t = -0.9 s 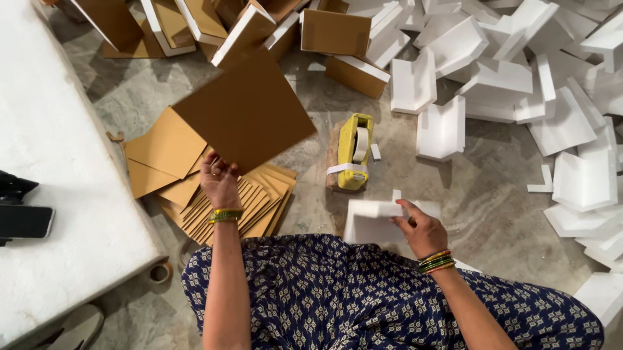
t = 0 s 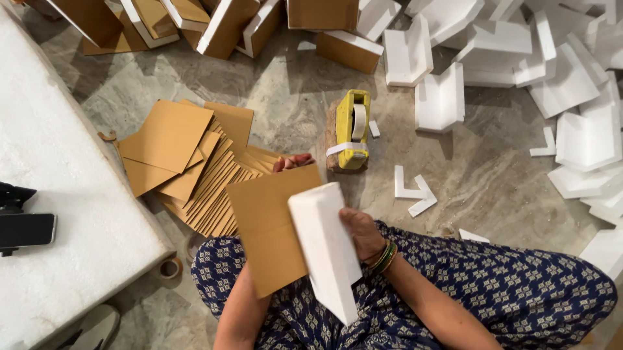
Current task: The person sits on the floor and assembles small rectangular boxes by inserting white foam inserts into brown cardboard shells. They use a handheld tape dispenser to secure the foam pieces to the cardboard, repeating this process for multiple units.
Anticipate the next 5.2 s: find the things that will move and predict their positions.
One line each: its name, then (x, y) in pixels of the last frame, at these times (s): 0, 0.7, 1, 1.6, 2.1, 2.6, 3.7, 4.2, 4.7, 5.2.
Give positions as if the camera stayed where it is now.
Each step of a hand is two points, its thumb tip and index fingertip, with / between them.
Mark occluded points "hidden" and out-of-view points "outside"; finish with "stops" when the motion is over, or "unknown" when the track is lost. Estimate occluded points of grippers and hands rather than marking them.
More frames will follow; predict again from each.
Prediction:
brown cardboard sheet: (273, 229) (340, 174) (337, 176) (298, 200) (317, 191) (313, 191) hidden hidden hidden hidden
white L-shaped foam insert: (326, 248) (356, 205) (341, 209) (339, 209) (343, 201) (339, 197) (349, 200) (339, 182) (339, 180) (334, 181)
brown cardboard sheet: hidden hidden hidden hidden hidden hidden (298, 189) (324, 214) (340, 206) (332, 206)
left hand: (277, 162)/(297, 157) (307, 193)/(312, 159) (298, 204)/(312, 160) (315, 205)/(321, 178) (311, 195)/(302, 169) (264, 161)/(260, 151) (251, 154)/(249, 157) (306, 207)/(305, 190) (320, 192)/(315, 179) (312, 207)/(301, 191)
right hand: (348, 209)/(332, 216) (371, 205)/(378, 186) (349, 214)/(356, 192) (353, 210)/(366, 169) (357, 197)/(358, 180) (355, 194)/(359, 176) (354, 190)/(354, 169) (357, 188)/(352, 174) (354, 202)/(348, 177) (352, 206)/(350, 177)

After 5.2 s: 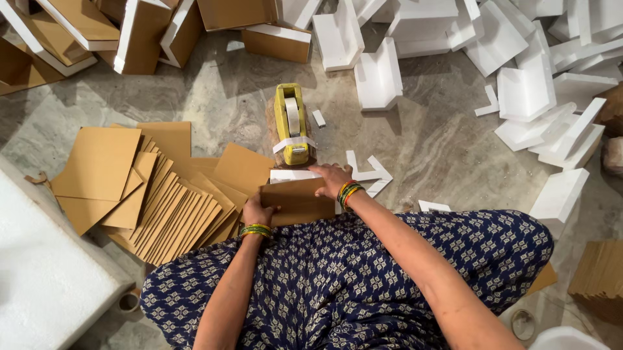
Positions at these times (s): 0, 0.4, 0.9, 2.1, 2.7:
left hand: (278, 206)/(264, 193) (278, 197)/(265, 184) (289, 189)/(270, 165) (270, 190)/(266, 182) (294, 190)/(287, 177)
right hand: (316, 197)/(309, 169) (322, 188)/(310, 167) (317, 190)/(311, 170) (314, 192)/(322, 178) (306, 193)/(310, 178)

